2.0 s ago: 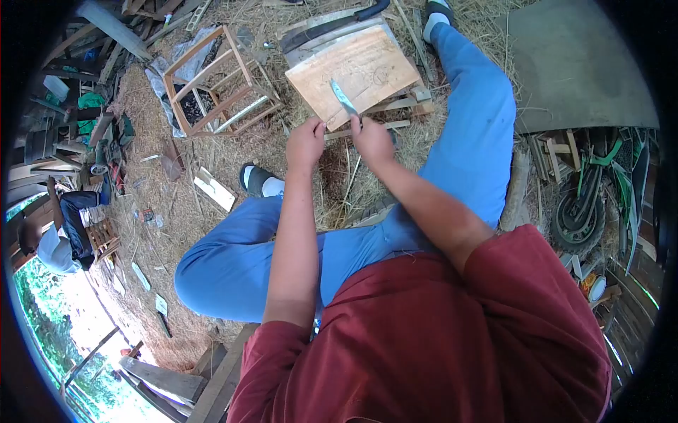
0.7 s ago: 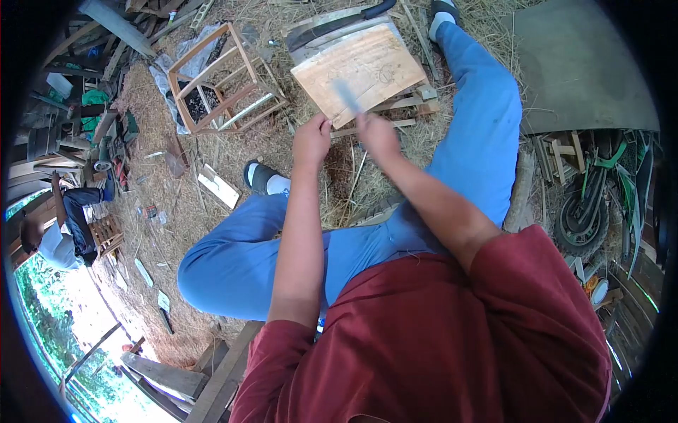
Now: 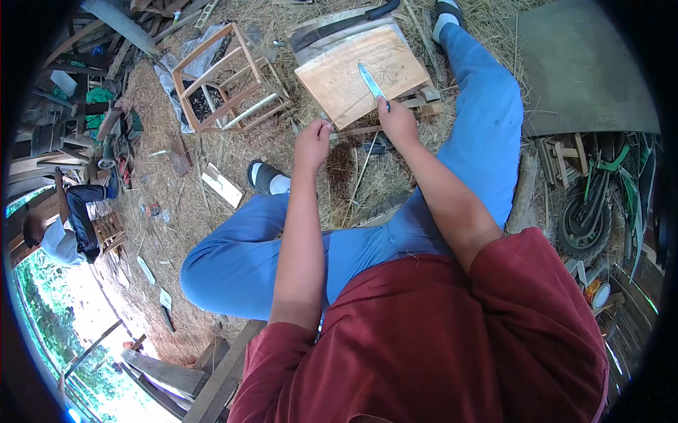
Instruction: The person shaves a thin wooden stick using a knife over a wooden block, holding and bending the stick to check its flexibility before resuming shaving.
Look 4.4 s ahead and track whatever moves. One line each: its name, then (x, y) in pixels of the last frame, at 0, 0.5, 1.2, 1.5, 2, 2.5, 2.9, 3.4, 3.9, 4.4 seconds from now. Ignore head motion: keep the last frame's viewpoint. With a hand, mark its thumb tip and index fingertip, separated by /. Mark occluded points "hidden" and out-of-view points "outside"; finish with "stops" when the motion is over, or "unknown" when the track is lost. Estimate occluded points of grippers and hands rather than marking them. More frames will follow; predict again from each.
small knife with dark handle: (374, 87) (382, 86) (385, 85) (377, 88) (346, 105) (361, 95) (390, 86) (381, 87) (363, 98) (345, 106)
right hand: (380, 98)/(386, 111) (379, 101)/(385, 117) (384, 97)/(387, 115) (379, 97)/(382, 114) (358, 114)/(367, 128) (359, 108)/(369, 122) (392, 97)/(400, 115) (384, 99)/(391, 115) (372, 108)/(380, 123) (357, 117)/(368, 132)

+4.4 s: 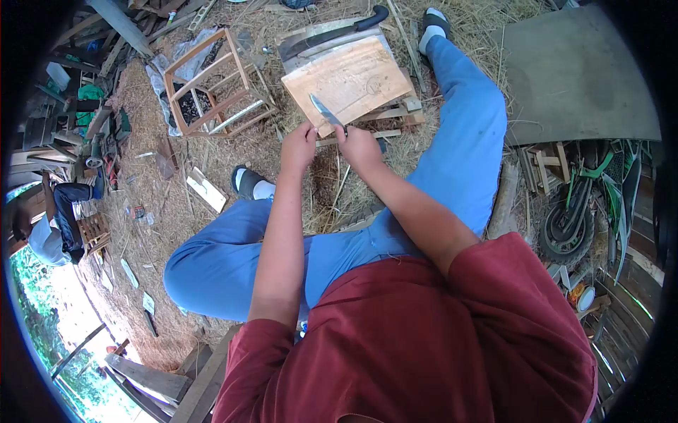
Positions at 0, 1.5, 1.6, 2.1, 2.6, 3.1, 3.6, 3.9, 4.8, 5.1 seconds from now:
small knife with dark handle: (328, 114) (368, 95) (359, 103) (331, 115) (381, 96) (368, 89) (331, 116) (364, 92) (367, 93) (342, 108)
right hand: (340, 125)/(351, 140) (369, 104)/(374, 119) (364, 113)/(371, 128) (343, 123)/(357, 138) (380, 105)/(382, 121) (371, 102)/(379, 118) (339, 127)/(350, 140) (370, 105)/(378, 120) (366, 105)/(372, 123) (351, 114)/(360, 132)

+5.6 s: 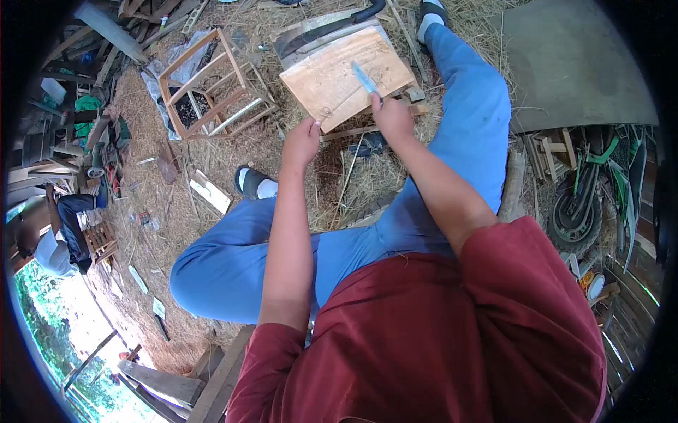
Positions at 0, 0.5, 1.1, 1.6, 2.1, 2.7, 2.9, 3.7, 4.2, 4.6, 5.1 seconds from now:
small knife with dark handle: (367, 84) (332, 109) (332, 110) (358, 93) (365, 89) (354, 87) (356, 86) (360, 85) (343, 101) (353, 93) (331, 108)
right hand: (368, 98)/(377, 114) (343, 118)/(356, 132) (340, 123)/(351, 134) (358, 109)/(365, 124) (367, 99)/(373, 116) (360, 98)/(370, 111) (362, 96)/(373, 109) (367, 96)/(376, 110) (350, 113)/(362, 127) (357, 107)/(366, 120) (344, 118)/(358, 131)

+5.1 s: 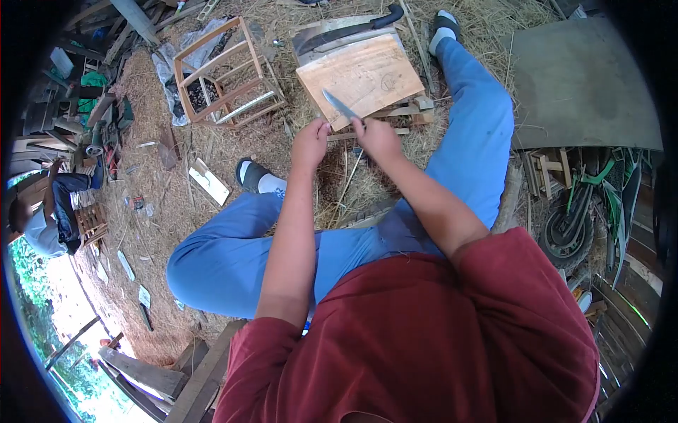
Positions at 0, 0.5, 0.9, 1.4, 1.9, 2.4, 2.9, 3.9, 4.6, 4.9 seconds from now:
small knife with dark handle: (343, 108) (336, 117) (355, 105) (340, 117) (369, 95) (377, 99) (345, 115) (369, 99) (351, 112) (369, 97)
right hand: (355, 119)/(367, 133) (349, 126)/(360, 140) (363, 113)/(372, 126) (351, 126)/(363, 139) (369, 111)/(373, 126) (379, 108)/(384, 116) (361, 126)/(372, 130) (374, 118)/(384, 124) (365, 123)/(376, 128) (379, 112)/(389, 121)

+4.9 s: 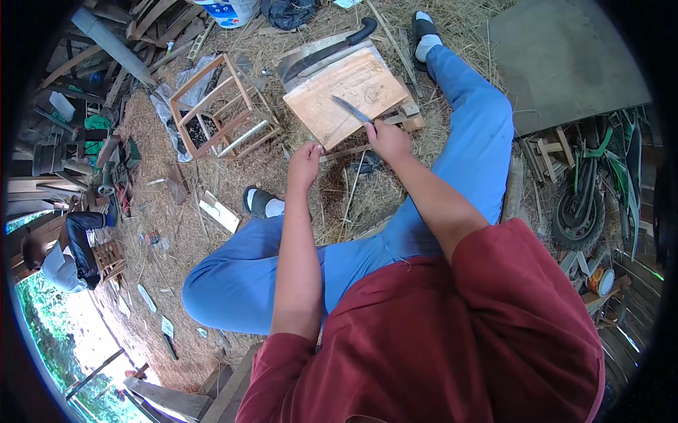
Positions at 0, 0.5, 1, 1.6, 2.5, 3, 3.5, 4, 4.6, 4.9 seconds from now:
small knife with dark handle: (355, 112) (361, 112) (347, 123) (361, 113) (363, 112) (358, 113) (364, 111) (356, 114) (346, 133) (357, 112)

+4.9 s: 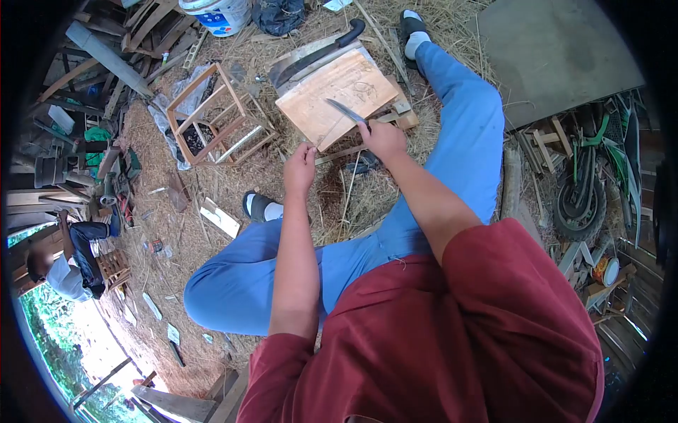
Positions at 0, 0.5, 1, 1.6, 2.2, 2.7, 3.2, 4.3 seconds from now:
small knife with dark handle: (349, 113) (356, 111) (351, 115) (343, 127) (352, 116) (334, 130) (334, 135) (330, 137)
right hand: (359, 124)/(371, 132) (362, 124)/(373, 133) (361, 126)/(371, 135) (350, 139)/(364, 143) (363, 123)/(374, 133) (347, 138)/(361, 142) (349, 143)/(366, 145) (343, 144)/(356, 145)

